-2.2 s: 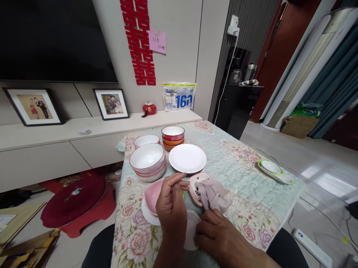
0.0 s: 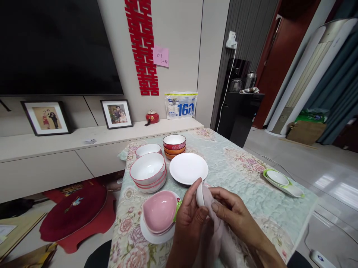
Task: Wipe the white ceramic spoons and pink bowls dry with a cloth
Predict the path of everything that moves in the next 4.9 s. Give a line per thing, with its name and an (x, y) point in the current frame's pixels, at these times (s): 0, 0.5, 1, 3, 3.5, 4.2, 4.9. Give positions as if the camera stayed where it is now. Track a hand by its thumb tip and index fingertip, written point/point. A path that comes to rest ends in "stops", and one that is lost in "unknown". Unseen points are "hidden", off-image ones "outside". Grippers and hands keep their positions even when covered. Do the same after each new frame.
small white ceramic dish: (200, 196) (196, 193) (195, 195) (199, 202) (198, 201) (203, 202) (207, 201)
pale pinkish-grey cloth: (215, 227) (211, 232) (211, 229) (214, 233) (214, 234) (216, 232) (219, 228)
left hand: (206, 204)/(200, 181) (197, 196)/(193, 181) (196, 196)/(191, 179) (195, 200)/(198, 190) (194, 195)/(200, 186) (198, 195)/(207, 186) (206, 203)/(207, 185)
right hand: (210, 204)/(202, 197) (203, 212)/(204, 214) (203, 214)/(203, 213) (206, 216)/(207, 219) (207, 216)/(207, 219) (209, 209)/(208, 219) (210, 201)/(207, 201)

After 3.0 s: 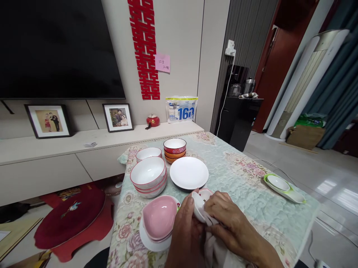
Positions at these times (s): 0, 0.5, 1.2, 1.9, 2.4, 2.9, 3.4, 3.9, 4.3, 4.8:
small white ceramic dish: (200, 207) (199, 207) (203, 207) (208, 207) (207, 206) (202, 203) (208, 208) (209, 212) (206, 207) (206, 213)
pale pinkish-grey cloth: (215, 240) (215, 241) (216, 239) (219, 235) (222, 229) (215, 237) (218, 236) (219, 227) (215, 222) (220, 250)
left hand: (195, 205)/(199, 195) (195, 200)/(201, 191) (199, 200)/(208, 191) (206, 208)/(207, 190) (214, 217)/(205, 190) (204, 208)/(201, 189) (214, 215)/(208, 190) (212, 218)/(207, 196) (203, 211)/(207, 198) (202, 217)/(209, 204)
right hand: (207, 222)/(208, 225) (207, 222)/(208, 225) (210, 215)/(208, 225) (211, 206)/(207, 206) (211, 208)/(206, 207) (211, 215)/(204, 222) (215, 203)/(207, 194) (221, 210)/(211, 207) (214, 205)/(204, 200) (218, 211)/(204, 199)

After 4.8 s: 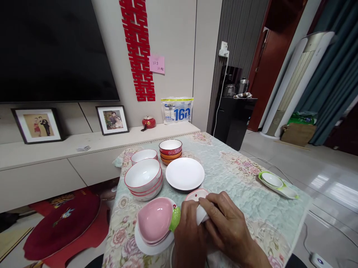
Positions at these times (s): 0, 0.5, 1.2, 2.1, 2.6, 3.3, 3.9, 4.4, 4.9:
small white ceramic dish: (201, 214) (201, 207) (200, 208) (203, 210) (200, 209) (193, 207) (200, 206) (200, 202) (203, 206)
pale pinkish-grey cloth: (214, 249) (212, 230) (211, 231) (212, 241) (211, 241) (208, 234) (211, 245) (216, 243) (221, 241)
left hand: (197, 218)/(204, 204) (197, 213)/(201, 202) (196, 213)/(201, 205) (197, 217)/(202, 203) (197, 213)/(202, 204) (189, 207)/(192, 204) (205, 214)/(196, 190) (203, 208)/(198, 188) (210, 218)/(204, 191)
right hand: (212, 211)/(199, 200) (208, 204)/(197, 196) (207, 207)/(196, 197) (210, 210)/(198, 195) (206, 210)/(195, 198) (204, 215)/(195, 214) (207, 202)/(204, 201) (205, 212)/(202, 220) (206, 204)/(201, 206)

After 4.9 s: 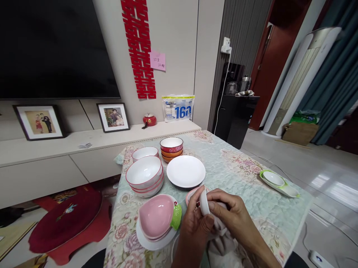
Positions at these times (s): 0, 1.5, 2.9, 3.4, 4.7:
small white ceramic dish: (205, 203) (200, 203) (201, 214) (205, 205) (209, 205)
pale pinkish-grey cloth: (222, 238) (214, 218) (213, 226) (219, 233) (222, 232)
left hand: (212, 215)/(205, 189) (210, 210)/(205, 212) (204, 214)/(207, 218) (207, 217)/(208, 217) (208, 211)/(207, 214)
right hand: (207, 202)/(202, 203) (207, 205)/(202, 199) (206, 210)/(196, 206) (213, 195)/(206, 191) (217, 189)/(207, 187)

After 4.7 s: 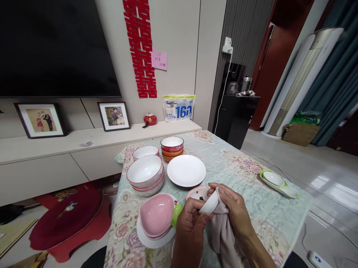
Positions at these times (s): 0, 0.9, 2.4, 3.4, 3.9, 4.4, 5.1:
small white ceramic dish: (210, 204) (210, 209) (205, 207) (206, 205) (210, 203) (207, 209) (203, 201)
pale pinkish-grey cloth: (223, 231) (230, 237) (218, 231) (218, 232) (222, 229) (221, 231) (217, 230)
right hand: (217, 189)/(207, 187) (216, 201)/(208, 200) (212, 198)/(211, 201) (213, 203)/(213, 204) (223, 187)/(216, 193) (214, 202)/(204, 195) (210, 202)/(209, 203)

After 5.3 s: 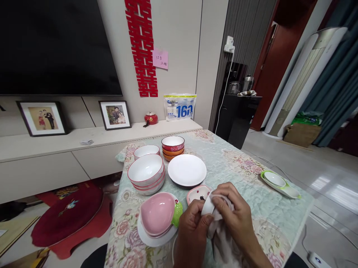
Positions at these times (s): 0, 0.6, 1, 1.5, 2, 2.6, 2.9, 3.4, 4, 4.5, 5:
pale pinkish-grey cloth: (220, 231) (224, 230) (219, 227) (218, 224) (219, 222) (230, 234) (221, 235) (218, 231) stops
left hand: (214, 214)/(215, 214) (214, 217)/(218, 220) (212, 212)/(214, 216) (213, 212)/(215, 214) (213, 212)/(213, 213) (215, 212)/(214, 216) (213, 210)/(212, 217) (210, 210)/(210, 212) (209, 209)/(209, 212) (210, 211)/(211, 218) (212, 212)/(210, 215)
right hand: (215, 196)/(213, 197) (216, 195)/(215, 200) (212, 205)/(210, 208) (211, 203)/(210, 206) (214, 201)/(212, 203) (223, 193)/(224, 196) (211, 202)/(211, 207) (213, 196)/(212, 198) (209, 202)/(208, 203) (209, 204)/(208, 206) (215, 197)/(216, 199)

